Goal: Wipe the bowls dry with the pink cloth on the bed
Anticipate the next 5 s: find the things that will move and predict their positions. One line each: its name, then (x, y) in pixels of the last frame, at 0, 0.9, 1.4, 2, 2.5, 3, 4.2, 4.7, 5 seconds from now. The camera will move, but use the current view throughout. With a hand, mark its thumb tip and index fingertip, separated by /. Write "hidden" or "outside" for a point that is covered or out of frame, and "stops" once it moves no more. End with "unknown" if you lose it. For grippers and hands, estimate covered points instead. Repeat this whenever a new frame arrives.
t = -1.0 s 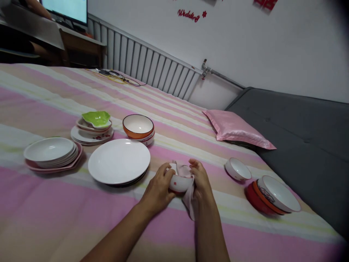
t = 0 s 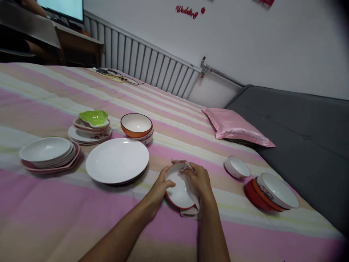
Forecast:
white bowl with red rim and red pattern: (179, 186) (179, 197) (174, 183) (171, 177) (170, 178) (171, 180) (174, 175) (170, 198) (170, 194)
pale pink cloth: (193, 200) (198, 202) (191, 204) (190, 200) (188, 194) (178, 185) (181, 188) (185, 196) (185, 196)
left hand: (173, 185)/(175, 166) (173, 185)/(176, 182) (164, 177)/(166, 174) (161, 172)/(164, 171) (161, 171)/(163, 170) (162, 172)/(165, 171) (166, 171)/(165, 163) (176, 188)/(177, 176) (171, 186)/(175, 177)
right hand: (187, 171)/(181, 168) (184, 176)/(172, 170) (181, 168)/(176, 170) (181, 168)/(180, 164) (186, 159)/(182, 153) (178, 165)/(179, 154) (179, 169)/(176, 168) (184, 180)/(168, 170) (185, 179)/(169, 169)

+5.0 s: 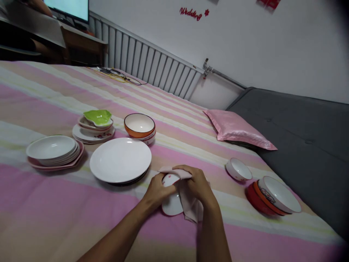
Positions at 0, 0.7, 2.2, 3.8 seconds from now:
white bowl with red rim and red pattern: (173, 195) (174, 169) (203, 234) (209, 250)
pale pink cloth: (188, 196) (180, 189) (206, 246) outside
left hand: (174, 187)/(177, 178) (171, 174)/(164, 162) (150, 257)/(153, 234) outside/(133, 240)
right hand: (188, 180)/(172, 169) (178, 164)/(174, 164) (203, 248)/(201, 234) (218, 260)/(210, 247)

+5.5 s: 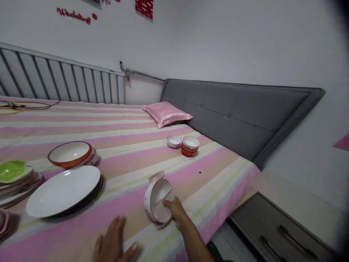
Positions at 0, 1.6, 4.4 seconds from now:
pale pink cloth: (164, 206) (157, 180) (153, 177)
left hand: (131, 241)/(125, 219) (146, 188)/(153, 186) unknown
right hand: (163, 202)/(161, 195) (164, 182)/(154, 179) (151, 176)/(150, 170)

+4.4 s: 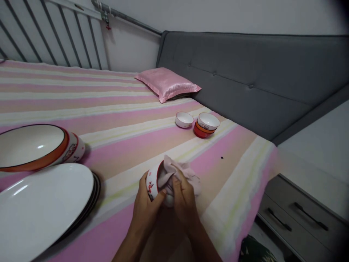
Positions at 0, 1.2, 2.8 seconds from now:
pale pink cloth: (177, 177) (182, 189) (181, 190)
right hand: (174, 176)/(168, 164) (166, 228)/(160, 184) (167, 212)/(152, 193)

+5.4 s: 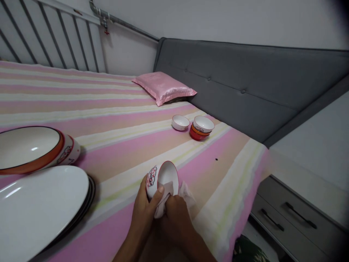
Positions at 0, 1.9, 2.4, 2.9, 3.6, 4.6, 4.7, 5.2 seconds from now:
white bowl with red rim and red pattern: (162, 182) hidden hidden (169, 195) hidden hidden hidden hidden
pale pink cloth: hidden (142, 201) (149, 194) (177, 186) (167, 201) (165, 197) (169, 192) (169, 196)
left hand: (161, 184)/(154, 173) (148, 202)/(149, 176) (179, 202)/(172, 186) (175, 204)/(164, 182) (171, 203)/(167, 190) unknown

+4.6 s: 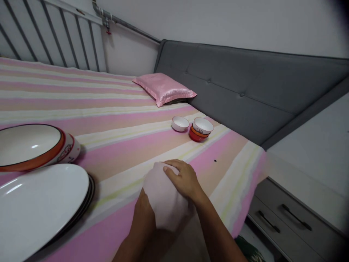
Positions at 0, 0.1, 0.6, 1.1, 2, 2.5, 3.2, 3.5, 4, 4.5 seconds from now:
pale pink cloth: (165, 196) (169, 191) (169, 196) (154, 188) (179, 189) (166, 198) (170, 196) (179, 192) (163, 193) (162, 197)
right hand: (166, 167)/(162, 165) (169, 164)/(165, 165) (171, 171)/(166, 177) (154, 192)/(151, 172) (181, 165)/(174, 171) (170, 177)/(165, 169) (171, 177)/(168, 167) (180, 170)/(172, 174) (162, 188)/(162, 173) (167, 194)/(157, 181)

